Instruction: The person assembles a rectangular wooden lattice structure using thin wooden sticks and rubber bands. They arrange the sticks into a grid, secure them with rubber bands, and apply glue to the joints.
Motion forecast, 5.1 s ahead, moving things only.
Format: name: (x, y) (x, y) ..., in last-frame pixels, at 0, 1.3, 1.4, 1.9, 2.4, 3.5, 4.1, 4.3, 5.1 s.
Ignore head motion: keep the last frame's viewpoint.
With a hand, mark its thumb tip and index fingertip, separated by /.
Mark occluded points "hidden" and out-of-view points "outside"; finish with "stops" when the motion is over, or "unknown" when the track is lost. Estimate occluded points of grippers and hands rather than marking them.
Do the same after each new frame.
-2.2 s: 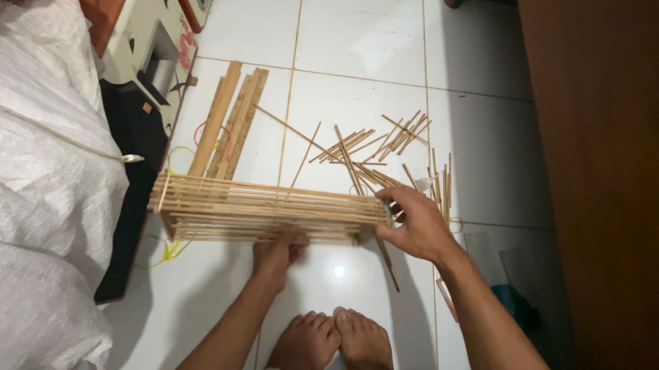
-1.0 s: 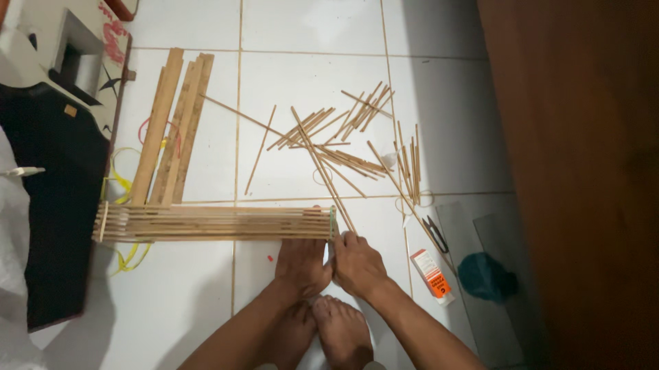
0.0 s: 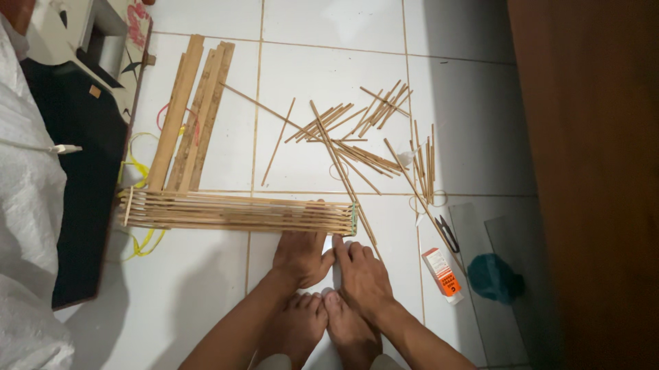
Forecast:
right hand: (339, 281)/(338, 233) (336, 286)/(339, 231) (336, 284)/(339, 230) (339, 273)/(341, 229) (339, 267)/(341, 225) (332, 254)/(343, 240) (337, 289)/(345, 229) stops

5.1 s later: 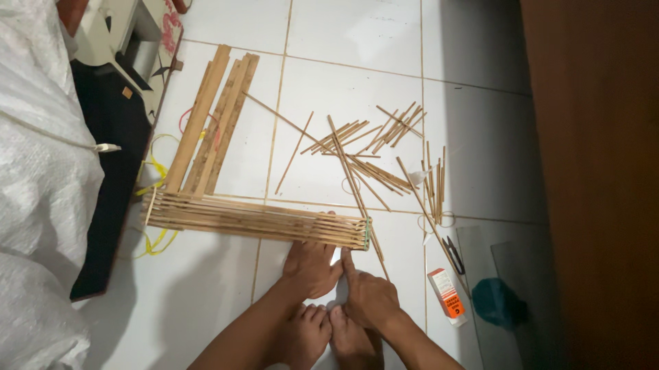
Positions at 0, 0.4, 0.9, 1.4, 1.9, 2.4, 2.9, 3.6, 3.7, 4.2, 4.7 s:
wooden stick lattice frame: (258, 221) (259, 222) (263, 220) (279, 208) (290, 211) (250, 157) (377, 134) (346, 171) (353, 171) (378, 226) (390, 273)
left hand: (342, 263)/(335, 227) (333, 286)/(324, 261) (302, 216)/(301, 211) (299, 204)/(304, 195) (302, 206)/(307, 193) (332, 180)/(330, 167) (364, 234)/(347, 229) (316, 246)/(324, 230) (315, 245)/(324, 230) (313, 245)/(324, 203) (327, 313)/(348, 258)
right hand: (347, 302)/(349, 247) (368, 270)/(364, 252) (360, 257)/(370, 208) (381, 271)/(403, 204) (388, 284)/(419, 211) (375, 258)/(405, 209) (364, 257)/(366, 240) (348, 268)/(331, 237) (340, 271)/(327, 239) (320, 253)/(316, 222) (328, 265)/(324, 238)

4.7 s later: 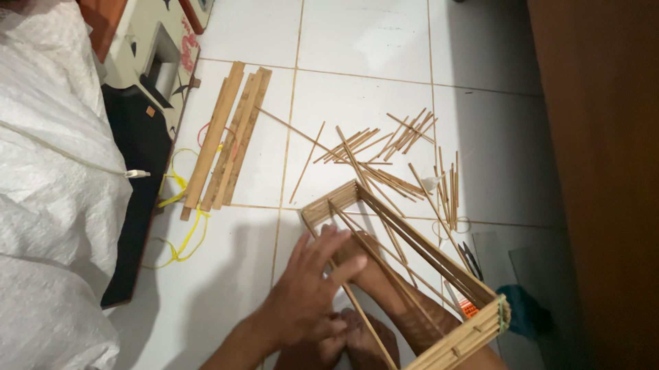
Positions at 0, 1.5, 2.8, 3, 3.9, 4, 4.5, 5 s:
wooden stick lattice frame: (402, 277) (387, 199) (387, 200) (390, 202) (391, 202) (390, 203) (380, 211) (372, 224)
left hand: (339, 318)/(358, 264) (334, 340)/(338, 323) (333, 340)/(337, 325) (337, 340)/(342, 323) (328, 257)/(323, 231) (327, 257)/(323, 232) (317, 257)/(313, 239) (304, 259)/(304, 244)
right hand: (340, 270)/(336, 243) (350, 285)/(338, 245) (346, 278)/(338, 248) (346, 277)/(341, 247) (344, 270)/(344, 261) (347, 268)/(348, 262) (370, 256)/(373, 237) (360, 270)/(367, 233)

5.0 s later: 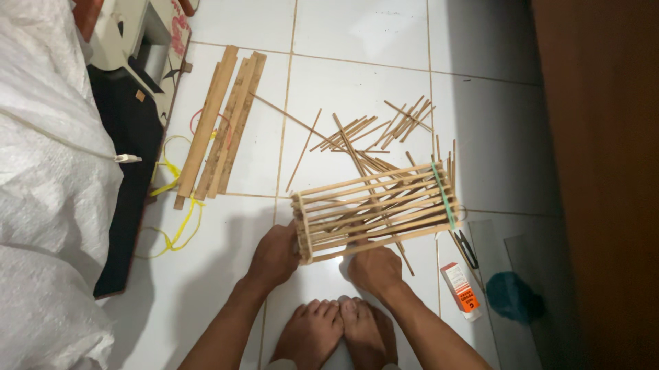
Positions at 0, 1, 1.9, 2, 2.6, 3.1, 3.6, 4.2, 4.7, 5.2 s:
wooden stick lattice frame: (368, 214) (335, 171) (383, 198) (386, 204) (391, 200) (389, 198) (388, 200) (394, 200) (390, 202) (389, 203)
left hand: (300, 249)/(299, 234) (332, 330)/(335, 313) (314, 244)/(311, 218) (314, 242)/(311, 220) (312, 244)/(313, 213) (314, 245)/(311, 216) stops
right hand: (356, 260)/(362, 222) (362, 261)/(363, 236) (363, 258)/(370, 228) (360, 255)/(370, 230) (359, 252)/(366, 229) (360, 244)/(369, 217) (344, 268)/(353, 227) (331, 255)/(332, 241) (339, 269)/(331, 235) (372, 237)/(385, 209)

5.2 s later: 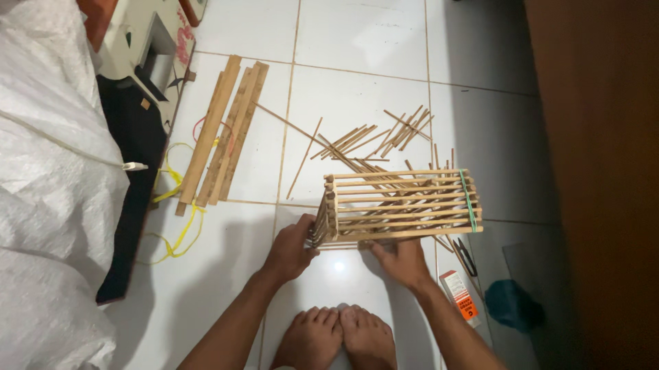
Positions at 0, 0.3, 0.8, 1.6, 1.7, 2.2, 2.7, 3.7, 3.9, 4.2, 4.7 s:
wooden stick lattice frame: (389, 211) (325, 168) (326, 222) (304, 223) (298, 225) (298, 226) (296, 223) (307, 226) (306, 230) (310, 242) (453, 180)
left hand: (319, 252)/(316, 224) (332, 250)/(327, 226) (358, 273)/(345, 266) (364, 274)/(357, 237) (370, 274)/(365, 236) (379, 273)/(382, 241) (376, 270)/(381, 235) (386, 227)/(376, 212) (382, 234)/(368, 239) (387, 242)/(376, 248) (434, 217)/(439, 215)
right hand: (373, 244)/(385, 217) (377, 232)/(386, 214) (352, 240)/(362, 217) (395, 271)/(401, 249) (385, 272)/(389, 257) (381, 277)/(393, 250) (383, 271)/(415, 229) (404, 253)/(417, 227) (406, 252)/(417, 228) (413, 251)/(423, 223) (503, 217)/(537, 171)

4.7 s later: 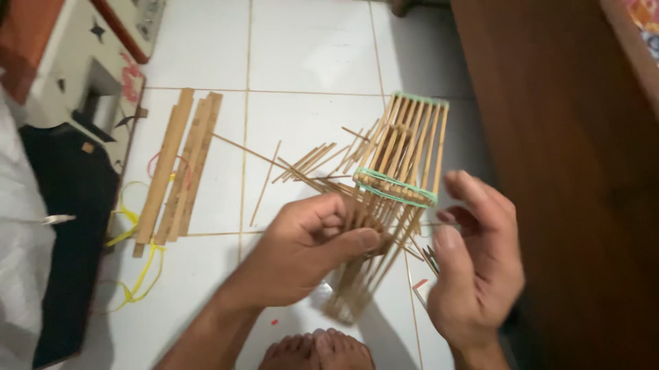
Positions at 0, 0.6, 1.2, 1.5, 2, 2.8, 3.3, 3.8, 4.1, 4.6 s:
wooden stick lattice frame: (386, 195) (367, 183) (370, 216) (376, 219) (379, 222) (389, 219) (376, 222) (377, 221) (348, 268) (324, 275)
left hand: (370, 236)/(378, 232) (368, 267)/(373, 240) (382, 255)/(377, 267) (397, 264)/(387, 277) (393, 262)/(380, 276) (403, 259)/(391, 282) (390, 254)/(392, 254) (389, 258)/(392, 256) (318, 315)/(324, 308) (313, 357)/(329, 228)
right hand: (437, 227)/(461, 180) (383, 254)/(400, 218) (379, 288)/(421, 220) (388, 296)/(424, 221) (401, 295)/(438, 227) (430, 294)/(434, 257) (408, 264)/(414, 230) (404, 268)/(405, 225) (392, 264)/(408, 197) (343, 316)/(343, 240)

